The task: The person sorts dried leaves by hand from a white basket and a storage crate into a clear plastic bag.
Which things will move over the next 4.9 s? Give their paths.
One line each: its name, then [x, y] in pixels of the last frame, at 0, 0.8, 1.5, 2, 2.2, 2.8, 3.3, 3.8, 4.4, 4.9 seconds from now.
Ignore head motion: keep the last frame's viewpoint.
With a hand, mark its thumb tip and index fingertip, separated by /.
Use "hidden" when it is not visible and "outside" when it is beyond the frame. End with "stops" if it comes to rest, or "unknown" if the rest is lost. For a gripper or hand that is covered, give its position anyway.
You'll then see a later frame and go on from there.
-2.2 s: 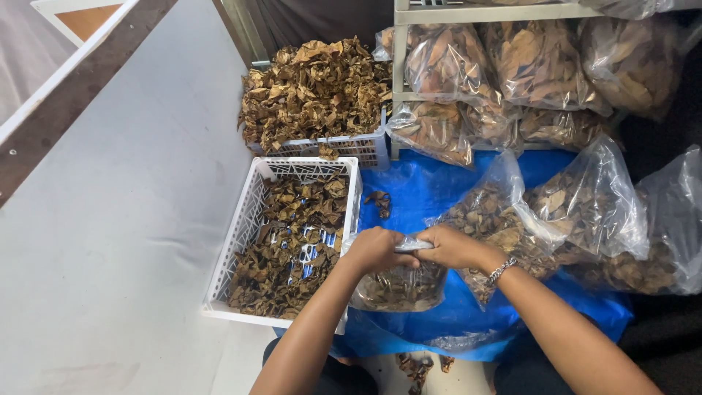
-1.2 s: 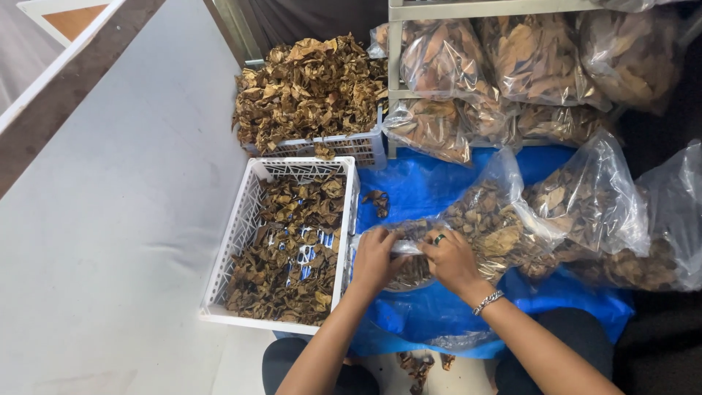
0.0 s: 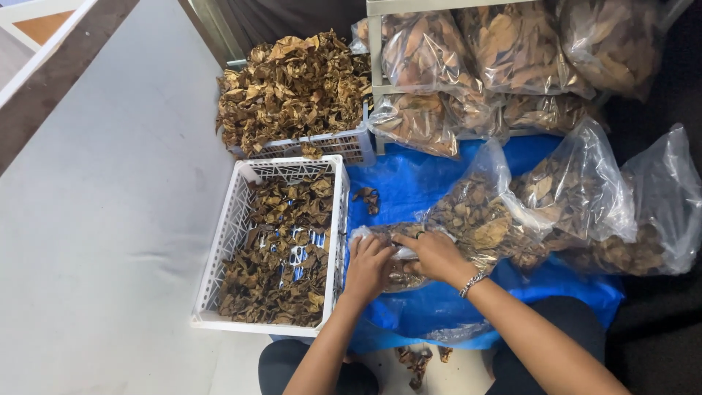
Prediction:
small clear bag of dark dried leaves: [399, 259] [419, 196] [444, 176] [444, 186] [441, 188] [446, 178] [443, 193] [459, 190] [440, 202] [429, 207]
clear bag of yellow-brown dried leaves: [478, 214] [478, 214] [478, 214] [513, 205] [506, 212] [525, 195] [523, 195] [531, 188] [515, 196] [510, 204]
large clear bag of brown dried leaves: [570, 192] [570, 192] [570, 192] [593, 192] [570, 193] [610, 178] [618, 176] [623, 173] [593, 182] [593, 182]
left hand: [393, 261]/[395, 251] [413, 215]/[385, 204] [433, 188]/[413, 182] [426, 197]/[406, 190] [424, 199]/[404, 193] [425, 192]/[401, 183] [422, 206]/[406, 192] [445, 198]/[431, 185] [411, 209]/[397, 193] [394, 210]/[386, 203]
right hand: [407, 269]/[396, 238] [442, 209]/[438, 204] [453, 184]/[466, 176] [511, 194]/[545, 192] [520, 196]/[531, 191] [552, 177]/[558, 170] [552, 179]/[563, 171] [532, 189]/[558, 168] [512, 218]/[523, 195] [487, 282]/[488, 272]

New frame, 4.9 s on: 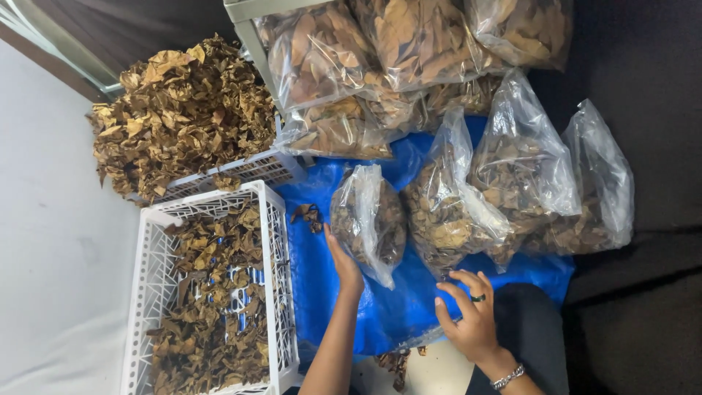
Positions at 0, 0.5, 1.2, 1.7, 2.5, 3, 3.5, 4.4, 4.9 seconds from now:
small clear bag of dark dried leaves: [367, 222] [364, 224] [361, 223] [354, 218] [353, 224] [348, 227] stops
clear bag of yellow-brown dried leaves: [450, 206] [450, 206] [446, 208] [435, 182] [431, 187] stops
left hand: [329, 236]/[323, 225] [328, 241]/[321, 230] [371, 266]/[324, 243] [367, 255]/[321, 241] [361, 263]/[316, 249] [355, 276]/[311, 255] [319, 297]/[294, 272] [254, 351]/[243, 329] [251, 342]/[251, 326]
right hand: [438, 299]/[438, 287] [433, 307]/[436, 292] [427, 267]/[459, 251] [430, 225]/[457, 214] [421, 259]/[450, 244] [412, 283]/[430, 260] [411, 276]/[434, 239] [325, 295]/[336, 252] [352, 196]/[349, 186]

